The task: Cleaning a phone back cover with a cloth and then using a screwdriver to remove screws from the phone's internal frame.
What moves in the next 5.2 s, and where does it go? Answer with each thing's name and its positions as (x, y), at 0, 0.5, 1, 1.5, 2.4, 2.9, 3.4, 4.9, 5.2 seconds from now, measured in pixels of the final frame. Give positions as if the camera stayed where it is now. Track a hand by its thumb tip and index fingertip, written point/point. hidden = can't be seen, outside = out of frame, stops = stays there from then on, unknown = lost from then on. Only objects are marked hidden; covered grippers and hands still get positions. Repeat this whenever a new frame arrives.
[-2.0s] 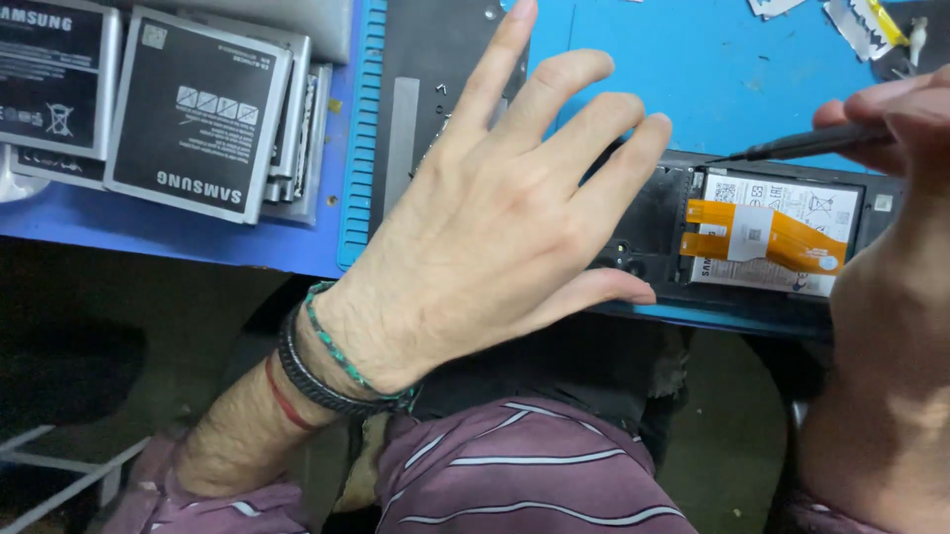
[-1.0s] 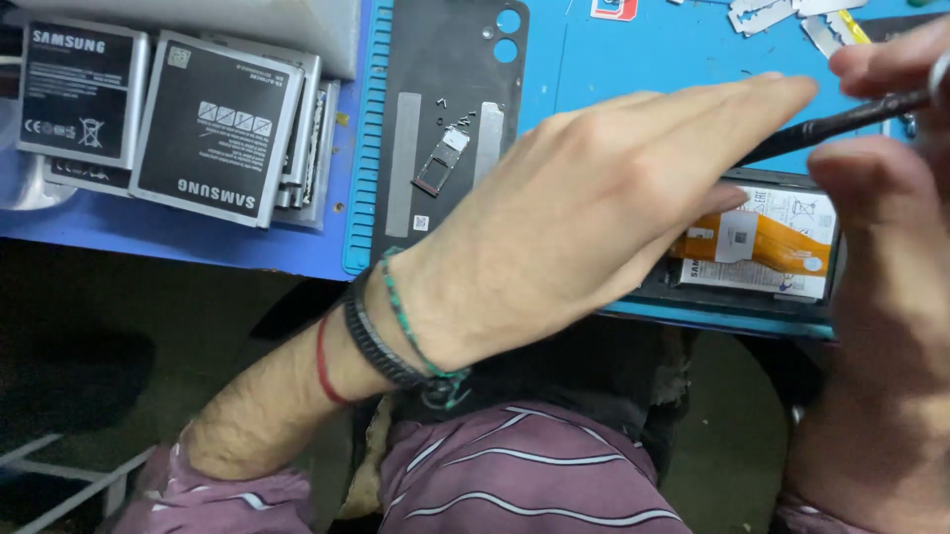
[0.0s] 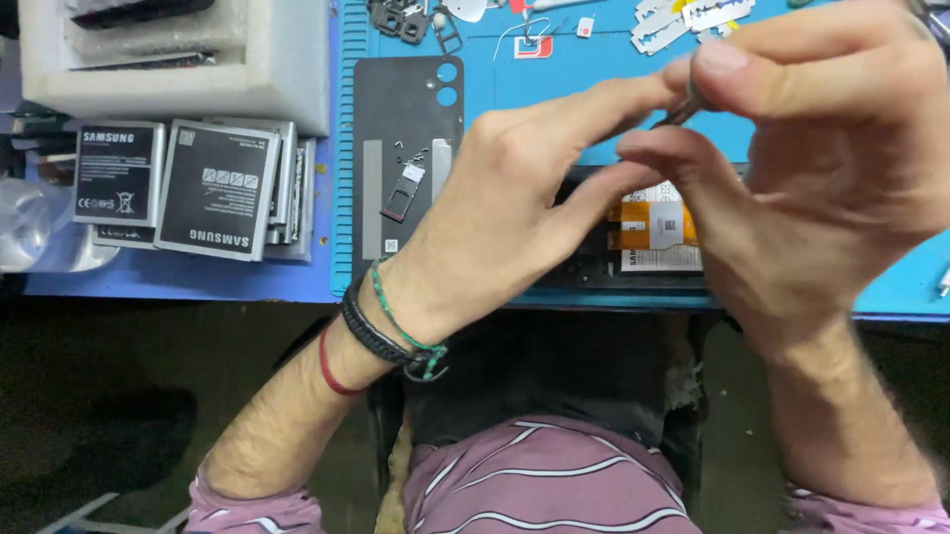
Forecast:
black precision screwdriver: (677, 114) (646, 152) (665, 127) (653, 158) (770, 166) (754, 186) (737, 207) (561, 185) (574, 178)
left hand: (649, 162)/(676, 90) (672, 194)/(690, 131) (687, 164)/(617, 156) (602, 174)/(595, 173) (546, 130)/(571, 152) (348, 130)/(382, 130) (542, 309)/(516, 157) (582, 216)/(484, 194) (544, 213)/(561, 167)
right hand: (631, 123)/(737, 70) (646, 108)/(750, 81) (690, 85)/(718, 63) (645, 124)/(743, 96) (869, 148)/(807, 130) unknown

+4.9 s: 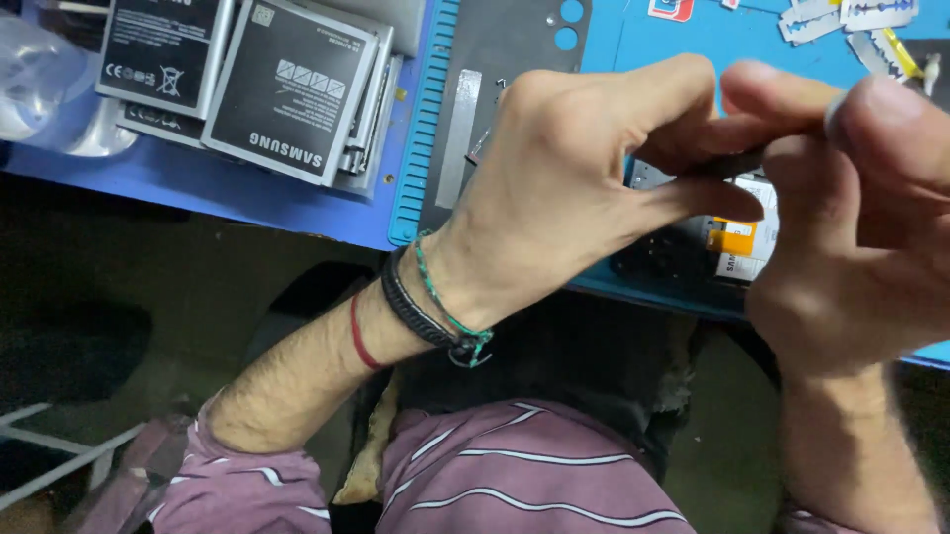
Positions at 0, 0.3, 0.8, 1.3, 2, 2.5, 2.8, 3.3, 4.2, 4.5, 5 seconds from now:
black precision screwdriver: (745, 163) (739, 159) (778, 138) (731, 176) (770, 170) (863, 216) (837, 208) (857, 209) (762, 186) (762, 189) (714, 198)
left hand: (761, 204)/(658, 156) (695, 193)/(742, 143) (659, 197)/(690, 114) (654, 172)/(645, 195) (651, 175)/(648, 193) (631, 131)/(634, 176) (441, 41)/(483, 75) (501, 75)/(562, 51) (635, 281)/(632, 125) (631, 281)/(636, 124) (700, 225)/(719, 181)
right hand: (819, 135)/(858, 98) (793, 107)/(866, 94) (902, 115)/(914, 49) (750, 152)/(891, 125) (823, 151)/outside (933, 167)/outside (912, 168)/(901, 151) outside/(937, 170) (858, 147)/(827, 164) (842, 146)/(810, 188) (771, 160)/(770, 175)

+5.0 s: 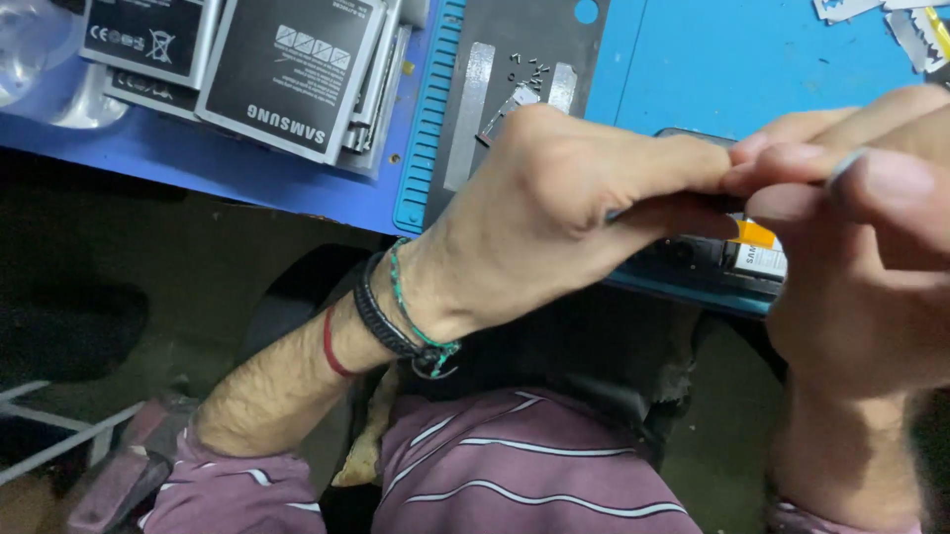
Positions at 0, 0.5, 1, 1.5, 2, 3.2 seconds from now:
black precision screwdriver: (742, 196) (739, 193) (751, 192) (752, 201) (762, 191) (859, 212)
left hand: (727, 224)/(750, 179) (741, 226)/(726, 208) (739, 229)/(748, 198) (732, 232)/(735, 200) (738, 237)/(745, 183) (658, 165)/(638, 217)
right hand: (803, 158)/(800, 174) (772, 155)/(875, 146) (764, 167)/(894, 154) (798, 182)/(902, 165) (831, 179)/(905, 144) outside/(920, 165)

